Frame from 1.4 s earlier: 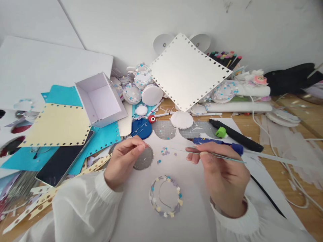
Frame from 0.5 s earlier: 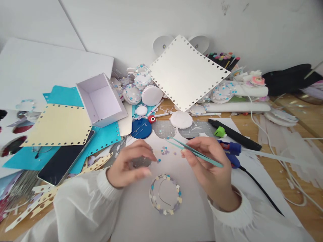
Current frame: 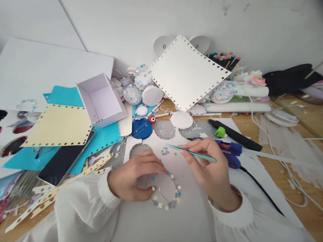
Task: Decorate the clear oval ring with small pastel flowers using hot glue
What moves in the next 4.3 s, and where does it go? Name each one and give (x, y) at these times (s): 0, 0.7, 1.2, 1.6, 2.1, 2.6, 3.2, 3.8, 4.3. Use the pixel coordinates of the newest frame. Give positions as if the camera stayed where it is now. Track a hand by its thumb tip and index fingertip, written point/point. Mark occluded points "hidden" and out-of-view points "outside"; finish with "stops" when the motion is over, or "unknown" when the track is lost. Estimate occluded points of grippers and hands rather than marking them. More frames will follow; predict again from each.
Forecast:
teal tweezers: (193, 153) (181, 161) (183, 161) (181, 162) (179, 161) (190, 157) (187, 158) stops
left hand: (155, 188)/(173, 178) (141, 149)/(143, 158) (145, 151)/(145, 166) (147, 151)/(152, 161) (148, 151)/(152, 161) (152, 153)/(156, 152) (156, 163)/(157, 162) (155, 161)/(156, 161) (154, 161)/(156, 161)
right hand: (184, 152)/(191, 153) (176, 160)/(181, 164) (177, 160)/(182, 163) (174, 162)/(180, 165) (175, 161)/(180, 164) (183, 156)/(194, 160) (183, 156)/(194, 159) (182, 159)/(193, 162) (183, 156)/(194, 158)

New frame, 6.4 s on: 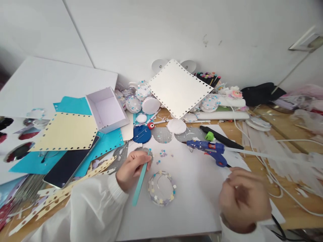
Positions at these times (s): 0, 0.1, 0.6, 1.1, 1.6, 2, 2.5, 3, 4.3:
teal tweezers: (141, 179) (140, 180) (141, 182) (144, 188) stops
blue hot glue gun: (208, 147) (208, 147) (204, 143) (193, 150) (191, 152) stops
small blue flower: (150, 150) (149, 151) (150, 153) (155, 159) (157, 161) stops
left hand: (151, 155)/(148, 171) (151, 156)/(148, 172) (152, 160)/(148, 175) (156, 168)/(150, 182) (157, 171)/(149, 184) stops

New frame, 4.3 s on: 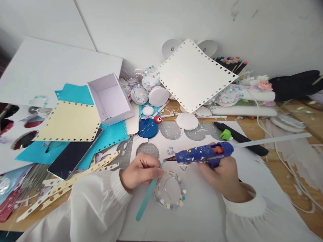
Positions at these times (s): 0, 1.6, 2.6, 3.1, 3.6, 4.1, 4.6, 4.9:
teal tweezers: (150, 190) (150, 183) (210, 156) (203, 158) (199, 159) stops
blue hot glue gun: (204, 153) (246, 156) stops
small blue flower: (164, 161) (157, 149) (178, 166) (178, 177) (176, 177) stops
left hand: (165, 172)/(155, 184) (157, 156)/(160, 172) (168, 169)/(162, 178) (169, 183)/(165, 184) (170, 181)/(160, 189) stops

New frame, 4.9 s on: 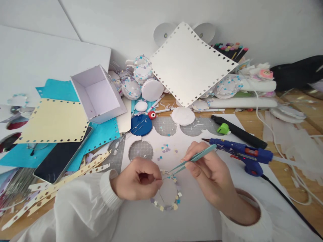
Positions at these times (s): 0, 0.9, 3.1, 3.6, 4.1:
teal tweezers: (193, 159) (197, 169) (207, 150) (207, 148) (208, 152)
right hand: (188, 161)/(186, 162) (187, 173)/(185, 174) (197, 153)/(198, 151) (197, 149)/(198, 147) (197, 152)/(203, 148)

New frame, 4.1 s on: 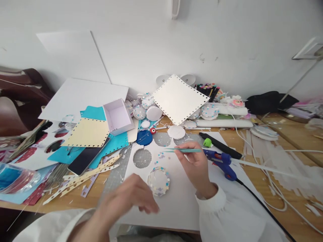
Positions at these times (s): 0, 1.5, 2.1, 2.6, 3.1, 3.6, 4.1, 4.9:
teal tweezers: (183, 151) (182, 150) (179, 153) (182, 150) (173, 154) (173, 153) (173, 155) (170, 162)
small lilac flower: hidden hidden hidden (161, 150) (154, 158) (155, 161) (154, 160) (153, 152)
right hand: (177, 151)/(180, 149) (176, 150)/(180, 150) (175, 153)/(177, 153) (176, 151)/(181, 150) (168, 157)/(173, 154) (169, 156)/(175, 152) (169, 157)/(174, 154) (168, 166)/(171, 165)

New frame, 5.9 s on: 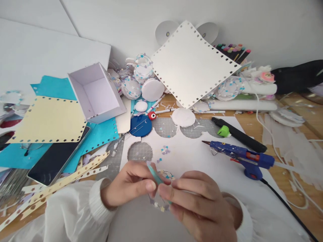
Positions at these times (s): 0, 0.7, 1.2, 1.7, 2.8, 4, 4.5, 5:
teal tweezers: (160, 184) (148, 193) (139, 194) (140, 196) (141, 204) stops
blue hot glue gun: (244, 155) (244, 155) (244, 155) (247, 147) (202, 162) (200, 163) (205, 168) (209, 171)
small lilac flower: (148, 162) (145, 153) (149, 156) (150, 157) (156, 168) stops
left hand: (159, 182)/(158, 201) (152, 165)/(143, 188) (152, 168)/(145, 189) (152, 170)/(147, 190) (160, 182)/(139, 201) (159, 181)/(139, 200) (159, 182)/(142, 201) (159, 182)/(142, 202)

